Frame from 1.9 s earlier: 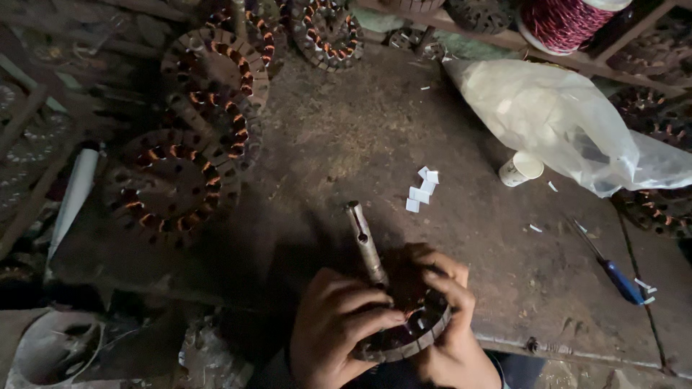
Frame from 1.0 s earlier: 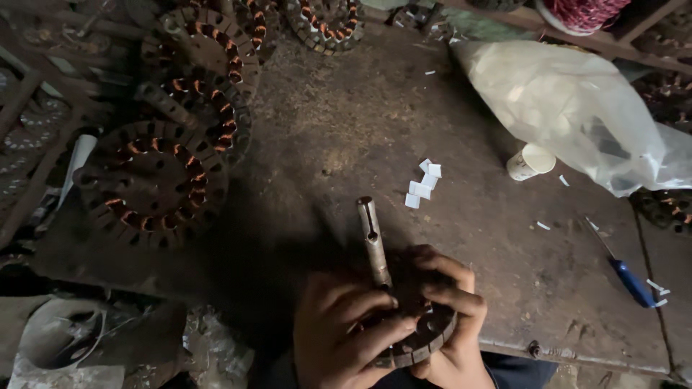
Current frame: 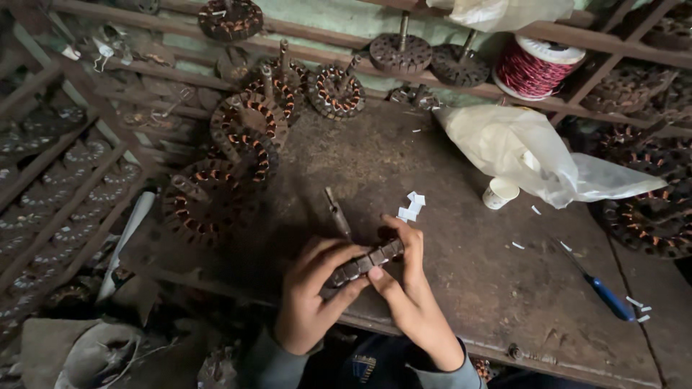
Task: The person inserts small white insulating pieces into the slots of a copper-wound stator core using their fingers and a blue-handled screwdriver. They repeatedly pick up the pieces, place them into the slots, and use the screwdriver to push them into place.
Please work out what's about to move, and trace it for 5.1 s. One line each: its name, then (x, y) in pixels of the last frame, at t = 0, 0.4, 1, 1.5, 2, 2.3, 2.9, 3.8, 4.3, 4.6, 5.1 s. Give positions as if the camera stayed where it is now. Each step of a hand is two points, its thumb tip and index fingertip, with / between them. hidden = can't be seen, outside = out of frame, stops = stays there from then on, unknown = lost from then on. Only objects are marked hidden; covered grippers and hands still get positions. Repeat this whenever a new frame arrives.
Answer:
copper-wound stator with slotted shaft: (365, 261) (341, 250) (351, 258) (351, 267) (316, 258) (313, 258) (310, 245) (318, 250) (323, 250) (332, 281) (353, 184)
left hand: (363, 277)/(358, 246) (342, 260)/(329, 233) (347, 268)/(337, 238) (344, 281)/(333, 244) (312, 275)/(300, 240) (311, 271)/(297, 243) (313, 239)/(285, 205) (319, 248)/(295, 222) (326, 260)/(314, 237) (325, 309)/(343, 281) (322, 212)/(310, 159)
right hand: (376, 273)/(388, 220) (354, 261)/(365, 215) (371, 264)/(368, 222) (365, 275)/(371, 234) (323, 279)/(328, 258) (325, 280)/(321, 258) (400, 261)/(402, 226) (369, 298)/(350, 261) (373, 271)/(362, 258) (378, 251)/(364, 246) (372, 161)/(380, 175)

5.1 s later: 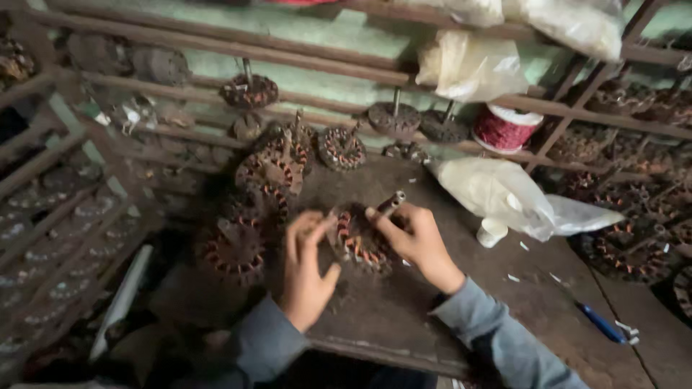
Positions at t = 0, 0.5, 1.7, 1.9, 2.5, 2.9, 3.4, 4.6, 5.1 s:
copper-wound stator with slotted shaft: (360, 240) (337, 160) (333, 170) stops
copper-wound stator with drilled shaft: (627, 249) (627, 249) (616, 237) (604, 242) (593, 329) (476, 327) (474, 318) (475, 324) (475, 324)
blue-handled screwdriver: (588, 311) (588, 311) (588, 311) (588, 311) (588, 311) (588, 311) (584, 308) (599, 340) (577, 322)
left hand: (337, 264)/(330, 218) (363, 251)/(364, 236) (330, 274)/(326, 258) (323, 280)/(321, 261) (356, 282)/(356, 260) (488, 326)/(503, 297) (474, 328)/(475, 294) (479, 339)/(486, 304) (481, 340)/(487, 302)
right hand: (376, 219)/(383, 231) (345, 153)/(355, 161) (614, 226)/(637, 227) (608, 228)/(625, 232) (621, 294)/(596, 302) (493, 279)/(475, 291) (585, 310)/(606, 300) (650, 353)/(651, 340) (622, 320)/(624, 311)

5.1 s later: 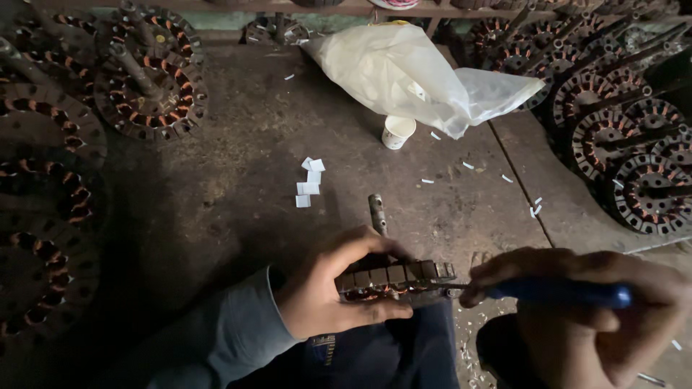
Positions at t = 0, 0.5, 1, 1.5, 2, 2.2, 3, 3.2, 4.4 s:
copper-wound stator with drilled shaft: (394, 282) (390, 281) (391, 279) (393, 279) (387, 270) (385, 257) (391, 269) (385, 266) (380, 242)
blue-handled screwdriver: (519, 289) (499, 300) (561, 286) (497, 273) (472, 224) (461, 205) hidden hidden hidden
small white insulating piece: (317, 165) (317, 165) (317, 165) (317, 165) (317, 165) (317, 165) (317, 165) (315, 149) (336, 148)
left hand: (401, 318)/(403, 257) (396, 304)/(390, 261) (399, 305)/(391, 262) (401, 304)/(396, 265) (400, 294)/(388, 244) (389, 276)/(381, 231) (382, 272)/(383, 245) (379, 275)/(383, 250) (373, 246)/(376, 222)
right hand: (587, 300)/(579, 260) (545, 314)/(538, 293) (658, 305)/(623, 272) (539, 272)/(532, 245) (518, 182)/(498, 157) (529, 155)/(512, 140) (371, 169)/(350, 145) (330, 160)/(323, 142) (345, 154)/(346, 146)

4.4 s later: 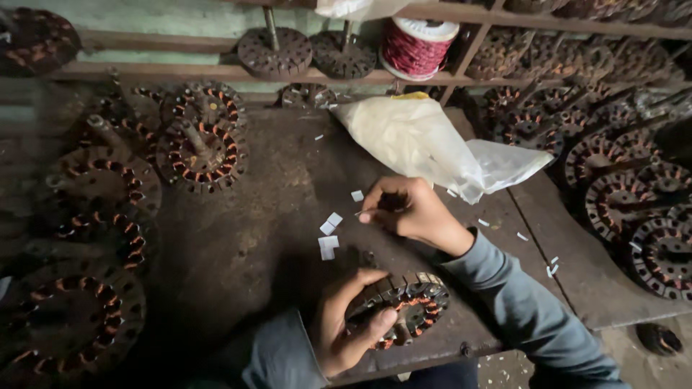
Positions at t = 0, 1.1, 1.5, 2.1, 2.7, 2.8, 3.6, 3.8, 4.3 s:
copper-wound stator with drilled shaft: (397, 309) (397, 304) (403, 321) (405, 329) (396, 325) (397, 325) (399, 365) outside outside
small white insulating piece: (360, 214) (408, 308) (429, 350) hidden hidden hidden (417, 387) hidden hidden
left hand: (391, 314)/(394, 288) (397, 319)/(399, 287) (400, 344)/(405, 310) (399, 359)/(400, 319) (399, 350)/(397, 313) (399, 353)/(396, 314) outside/(400, 347) outside/(411, 374) outside
right hand: (368, 218)/(369, 212) (440, 332)/(452, 326) (435, 370)/(435, 351) (434, 374)/(432, 352) (443, 379)/(432, 360) (446, 377)/(433, 358) outside/(450, 342) outside/(434, 363) outside/(433, 384)

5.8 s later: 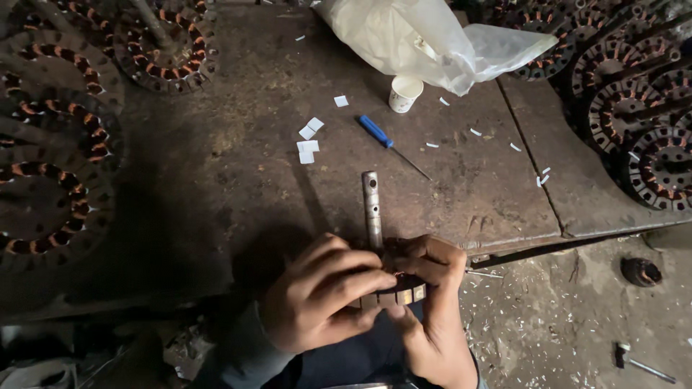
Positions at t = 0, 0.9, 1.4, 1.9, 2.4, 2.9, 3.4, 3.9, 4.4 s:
copper-wound stator with drilled shaft: (384, 284) (403, 272) (392, 245) (394, 242) (396, 247) (388, 247) (392, 245) (381, 248) (387, 239)
blue-handled screwdriver: (389, 145) (389, 145) (376, 140) (591, 283) (523, 271) (488, 273) (350, 318) (457, 263) (467, 259)
left hand: (379, 312)/(386, 273) (412, 292)/(412, 259) (406, 262)/(381, 226) (408, 259)/(388, 226) (402, 266)/(392, 228) (401, 258)/(391, 226) (381, 273)/(385, 226) (395, 259)/(383, 223) (390, 255)/(376, 225)
right hand: (386, 304)/(406, 261) (474, 288)/(433, 232) (393, 162)/(398, 152) (528, 264)/(590, 243) (471, 261)/(513, 249) (439, 265)/(466, 249) (374, 293)/(376, 277) (427, 275)/(446, 250) (437, 257)/(451, 243)

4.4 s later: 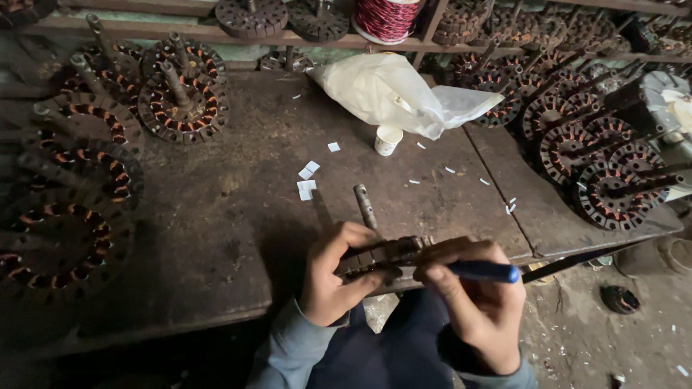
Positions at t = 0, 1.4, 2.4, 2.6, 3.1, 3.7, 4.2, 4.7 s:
copper-wound stator with drilled shaft: (384, 259) (384, 259) (387, 254) (391, 254) (390, 262) (392, 260) (397, 258) (399, 255)
blue-handled screwdriver: (454, 269) (390, 182) stops
small white insulating piece: (334, 147) (334, 147) hidden hidden (410, 270) (411, 269) (415, 271) (415, 264)
left hand: (387, 273)/(373, 247) (397, 288)/(368, 254) (397, 279)/(374, 244) (393, 274)/(378, 243) (388, 282)/(382, 247) (395, 275)/(386, 246) (400, 277)/(387, 251) (404, 272)/(392, 247)
right hand: (429, 268)/(439, 255) (373, 148)/(364, 133) (448, 172)/(441, 157) (443, 265)/(458, 257) (426, 277)/(424, 271) (424, 282)/(421, 271) (430, 288)/(432, 266) (434, 287)/(426, 263)

